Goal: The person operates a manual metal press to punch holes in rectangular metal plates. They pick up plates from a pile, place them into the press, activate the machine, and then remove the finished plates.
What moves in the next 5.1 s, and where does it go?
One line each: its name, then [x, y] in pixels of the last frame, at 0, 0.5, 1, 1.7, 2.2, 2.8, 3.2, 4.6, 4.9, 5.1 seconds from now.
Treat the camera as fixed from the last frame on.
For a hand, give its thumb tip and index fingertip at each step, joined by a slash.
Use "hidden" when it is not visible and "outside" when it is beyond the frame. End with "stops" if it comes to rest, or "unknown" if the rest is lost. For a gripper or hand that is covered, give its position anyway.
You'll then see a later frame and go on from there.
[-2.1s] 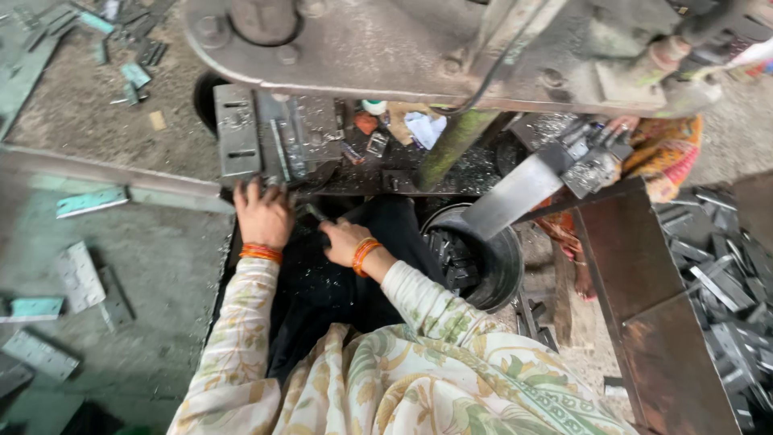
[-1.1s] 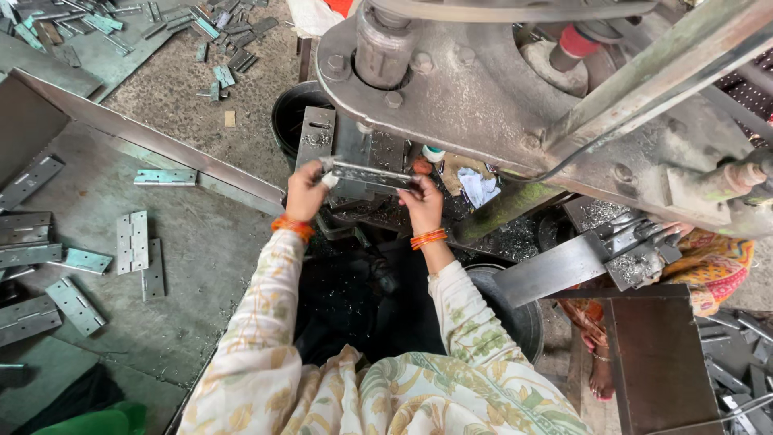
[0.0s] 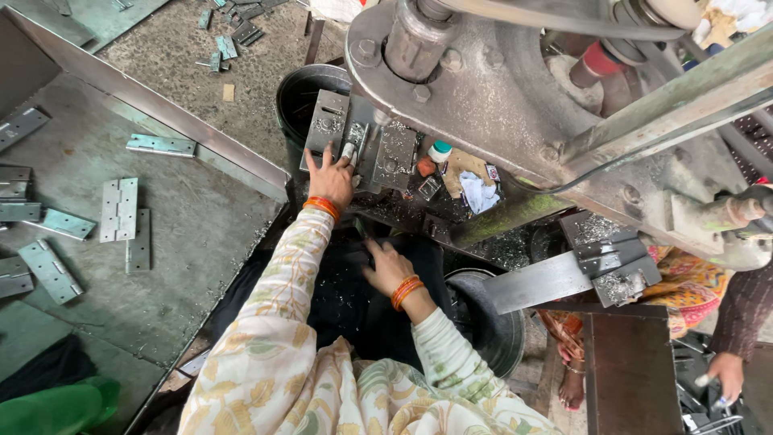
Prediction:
steel hinge plate: [355, 139] [354, 139] [351, 136] [354, 125] [356, 114] hidden hidden hidden hidden hidden
dark folded steel hinge: [139, 240] [139, 240] [139, 240] [139, 240] [139, 240] [139, 240] [131, 246] [344, 174] [342, 168] [344, 166]
bent metal lever with black grip: [362, 233] [362, 239] [358, 249] [358, 234] [359, 246] [356, 245] [347, 245] [355, 235] stops
left hand: [346, 177]/[350, 165] [347, 179]/[350, 166] [349, 174]/[351, 156] [352, 161]/[349, 151] [354, 154]/[353, 143] [229, 216]/[214, 194] [139, 261]/[128, 252] [341, 207]/[335, 185] [346, 208]/[336, 187] [330, 209]/[333, 190]
right hand: [366, 269]/[369, 241] [364, 280]/[366, 250] [358, 283]/[360, 260] [362, 268]/[364, 240] [358, 286]/[358, 262] [360, 278]/[361, 256] [355, 273]/[354, 253] stops

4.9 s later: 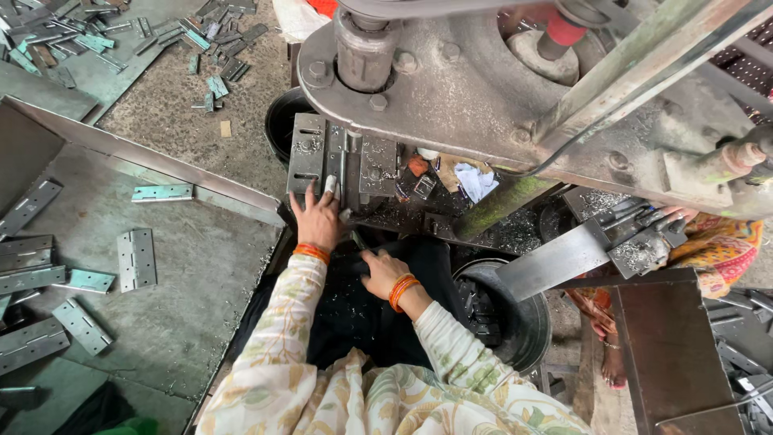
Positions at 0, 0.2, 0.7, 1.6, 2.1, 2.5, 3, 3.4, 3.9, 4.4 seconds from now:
dark folded steel hinge: [337, 176] [339, 174] [343, 162] [346, 158] [343, 142] [345, 145] [345, 138] [339, 135] [341, 192] [352, 208]
bent metal lever with black grip: [359, 242] [360, 240] [363, 245] [369, 265] [364, 253] [365, 253] [364, 258] [363, 247] [364, 247] [369, 249]
left hand: [348, 214]/[336, 195] [334, 218]/[334, 199] [337, 207]/[338, 191] [341, 185]/[342, 178] [344, 172]/[345, 164] [343, 178]/[343, 166] [343, 158]/[340, 148] [343, 161]/[339, 154] [342, 224]/[341, 209] [323, 205]/[325, 199]
right hand: [364, 278]/[363, 252] [364, 278]/[363, 253] [370, 282]/[369, 258] [367, 297]/[366, 278] [368, 287]/[366, 267] [368, 288]/[368, 266] [364, 292]/[361, 273] [368, 285]/[368, 261] [368, 282]/[370, 258] [383, 214]/[385, 205]

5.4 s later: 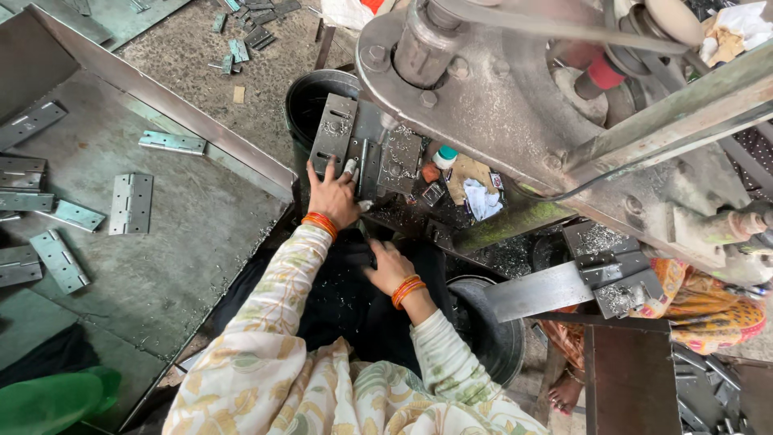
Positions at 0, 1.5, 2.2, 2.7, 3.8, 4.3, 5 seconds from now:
dark folded steel hinge: [358, 167] [360, 142] [365, 131] [361, 127] hidden hidden hidden
silver steel hinge: [130, 203] [130, 203] [130, 203] [130, 203] [130, 203] [119, 207] [190, 265]
bent metal lever with black grip: [365, 233] [362, 247] [363, 243] [359, 251] [360, 248] [350, 237] [357, 237]
left hand: [363, 205]/[352, 174] [351, 175]/[352, 162] [357, 174]/[360, 153] [355, 160]/[355, 146] [333, 168]/[328, 143] [161, 229]/[135, 218] [200, 292]/[193, 292]
right hand: [365, 269]/[371, 237] [360, 287]/[363, 263] [361, 278]/[364, 255] [356, 285]/[358, 266] [360, 289]/[364, 260] [355, 266]/[356, 245] [362, 266]/[365, 245]

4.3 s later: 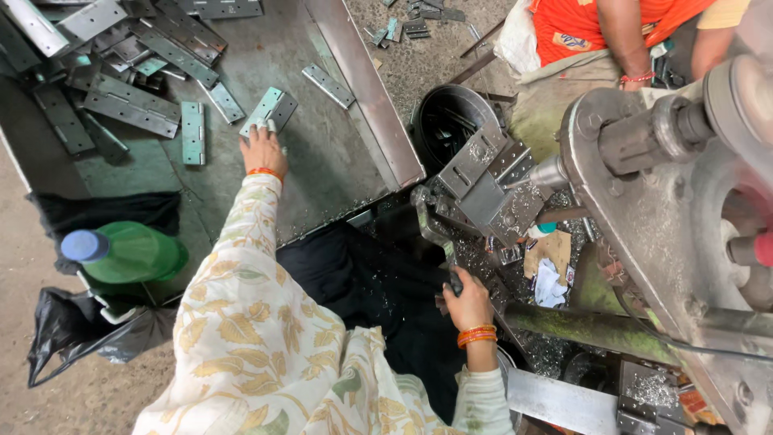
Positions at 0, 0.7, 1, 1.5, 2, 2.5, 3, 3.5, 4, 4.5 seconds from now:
silver steel hinge: [269, 114] [298, 197] [306, 192] [373, 166] [505, 225] [520, 191] [521, 181] [510, 183] stops
bent metal lever with black grip: [449, 254] [457, 259] [466, 262] [471, 260] [471, 263] [471, 261] [456, 270] [452, 276] [457, 264] [460, 267]
left hand: [284, 149]/[270, 127] [286, 222]/[279, 217] [307, 210]/[280, 181] [367, 178]/[356, 152] [469, 245]/[482, 211] [474, 226]/[493, 192] [477, 215]/[486, 197] [480, 200]/[479, 191] [474, 207]/[474, 195] [475, 211]/[475, 199]
right hand: [443, 283]/[453, 265] [447, 286]/[457, 268] [452, 288]/[462, 269] [447, 283]/[457, 266] [444, 288]/[455, 265] [446, 289]/[458, 268] [427, 302]/[439, 282] [425, 302]/[439, 284] [432, 297]/[444, 278] [434, 300]/[447, 280]

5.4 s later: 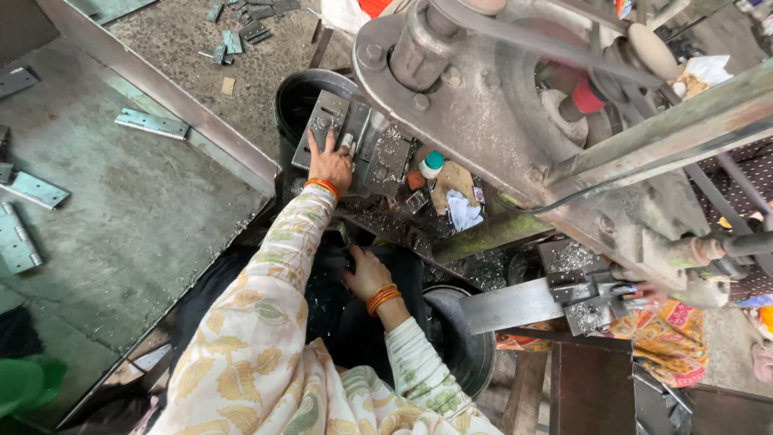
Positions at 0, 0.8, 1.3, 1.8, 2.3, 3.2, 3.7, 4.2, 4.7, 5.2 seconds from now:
silver steel hinge: [356, 130] [352, 131] [353, 185] [370, 199] [351, 167] [353, 154] [356, 145] [355, 141] [352, 132] [353, 125]
bent metal lever with black grip: [344, 234] [342, 244] [351, 240] [355, 245] [353, 244] [349, 242] [347, 250] [344, 248] [342, 244] [337, 257]
left hand: [348, 167]/[348, 154] [346, 166]/[344, 157] [339, 209]/[340, 195] [346, 197]/[344, 187] [342, 210]/[339, 183] [344, 184]/[343, 175] [346, 182]/[345, 171] [343, 176]/[346, 163] [344, 169]/[345, 157] [348, 162]/[349, 149]
right hand: [346, 273]/[351, 249] [339, 283]/[345, 259] [347, 274]/[355, 248] [392, 206]/[397, 196] [353, 212]/[348, 186] [348, 280]/[353, 253] [340, 286]/[343, 266] [343, 284]/[349, 259] [343, 282]/[348, 256] [332, 296]/[334, 278]

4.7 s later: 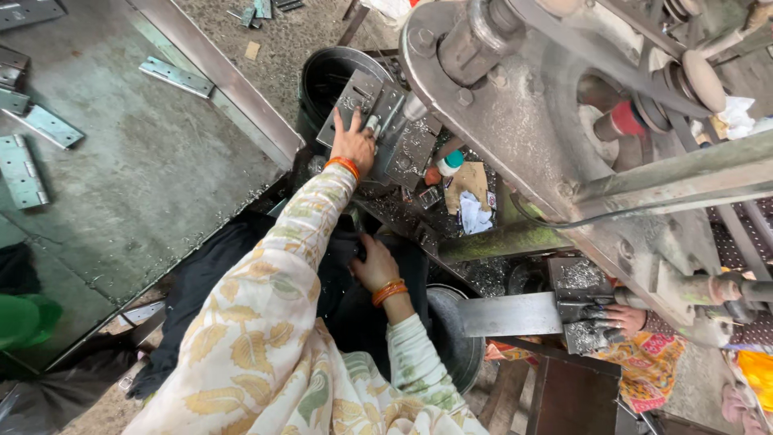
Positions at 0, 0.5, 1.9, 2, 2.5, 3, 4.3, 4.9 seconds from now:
bluish steel hinge: [22, 172] [22, 172] [208, 206] [228, 203] [291, 153] [391, 148] [389, 117] [385, 119]
left hand: [369, 151]/[371, 139] [375, 144]/[376, 131] [200, 226]/[201, 200] [209, 220]/[215, 197] [278, 166]/[272, 142] [363, 186]/[375, 168] [367, 157]/[369, 144] [370, 151]/[374, 138]
right hand: [353, 263]/[361, 238] [339, 275]/[343, 258] [359, 249]/[364, 230] [360, 250]/[365, 231] [363, 250]/[367, 231] [361, 253]/[368, 230] [346, 272]/[351, 253] [346, 268]/[353, 249]

